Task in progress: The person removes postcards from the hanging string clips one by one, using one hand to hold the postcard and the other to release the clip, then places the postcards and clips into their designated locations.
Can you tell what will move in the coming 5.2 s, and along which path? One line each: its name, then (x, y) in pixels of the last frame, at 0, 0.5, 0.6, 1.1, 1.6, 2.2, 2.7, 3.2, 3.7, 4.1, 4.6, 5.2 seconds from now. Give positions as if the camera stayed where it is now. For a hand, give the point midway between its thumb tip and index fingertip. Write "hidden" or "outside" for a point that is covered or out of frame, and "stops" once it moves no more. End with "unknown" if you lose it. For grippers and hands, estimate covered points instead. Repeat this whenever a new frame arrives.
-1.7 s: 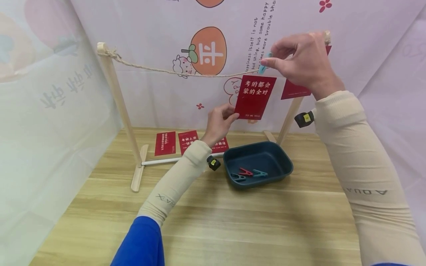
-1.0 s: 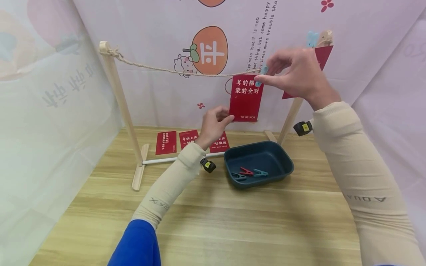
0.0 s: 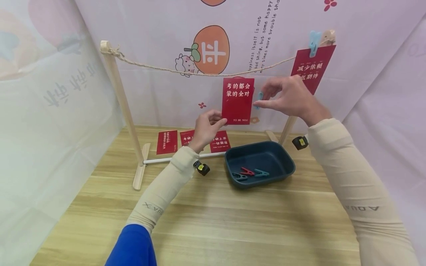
red postcard reading 考的都会 蒙的全对: (238, 101) (234, 104) (233, 105) (228, 110) (219, 116) (213, 121) (207, 128) (202, 136) (194, 143) (186, 150) (173, 160) (168, 171)
light blue clip: (259, 100) (257, 109) (257, 110) (256, 119) (253, 125) (252, 130) (253, 137) (253, 142) (252, 146) (251, 150) (252, 153) (253, 156)
left hand: (230, 118) (227, 120) (226, 120) (221, 125) (214, 131) (207, 136) (201, 143) (196, 150) (188, 158) (180, 164) (168, 177) (162, 187)
right hand: (261, 100) (260, 109) (260, 110) (258, 120) (257, 127) (254, 132) (255, 139) (255, 143) (253, 147) (253, 151) (253, 154) (255, 157)

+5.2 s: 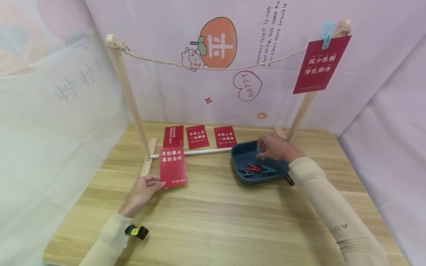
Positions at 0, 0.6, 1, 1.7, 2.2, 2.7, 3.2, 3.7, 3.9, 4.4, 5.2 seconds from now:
red postcard reading 考的都会 蒙的全对: (173, 167) (177, 169) (172, 173) (161, 175) (165, 174) stops
light blue clip: (260, 153) (262, 157) (262, 159) (260, 160) (262, 162) stops
left hand: (168, 182) (167, 186) (163, 188) (157, 188) (156, 181) (167, 175) (178, 168) (191, 161) (198, 158) (212, 153) (225, 141)
right hand: (262, 154) (266, 160) (265, 161) (263, 160) (261, 153) (262, 149) (262, 146) (263, 143) (264, 143) (267, 142) (270, 135)

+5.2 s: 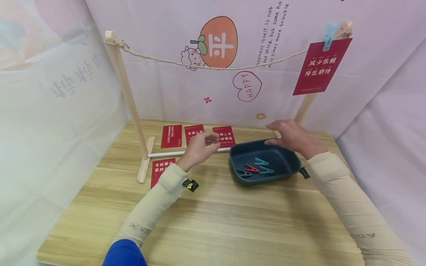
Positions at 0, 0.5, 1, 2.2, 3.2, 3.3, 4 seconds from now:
left hand: (224, 142) (232, 135) (241, 125) (269, 108) (285, 99) (287, 98) (299, 88)
right hand: (270, 136) (275, 132) (279, 124) (312, 95) (334, 50) (337, 44) (341, 24)

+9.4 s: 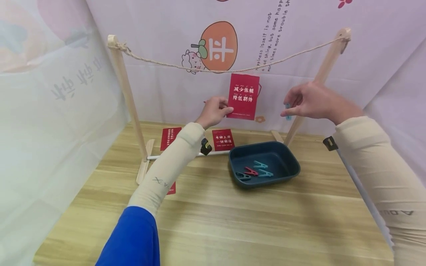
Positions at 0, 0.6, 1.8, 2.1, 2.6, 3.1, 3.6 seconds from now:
red postcard reading 减少依赖 降低期待: (243, 97) (234, 110) (221, 130) (216, 138) (210, 144) (204, 155) (201, 165)
light blue clip: (288, 112) (285, 121) (277, 140) (276, 144) (272, 147) (271, 152) (272, 156)
left hand: (237, 108) (228, 120) (217, 139) (211, 148) (205, 155) (201, 164) (196, 175)
right hand: (288, 112) (285, 123) (275, 140) (274, 143) (271, 148) (271, 153) (271, 157)

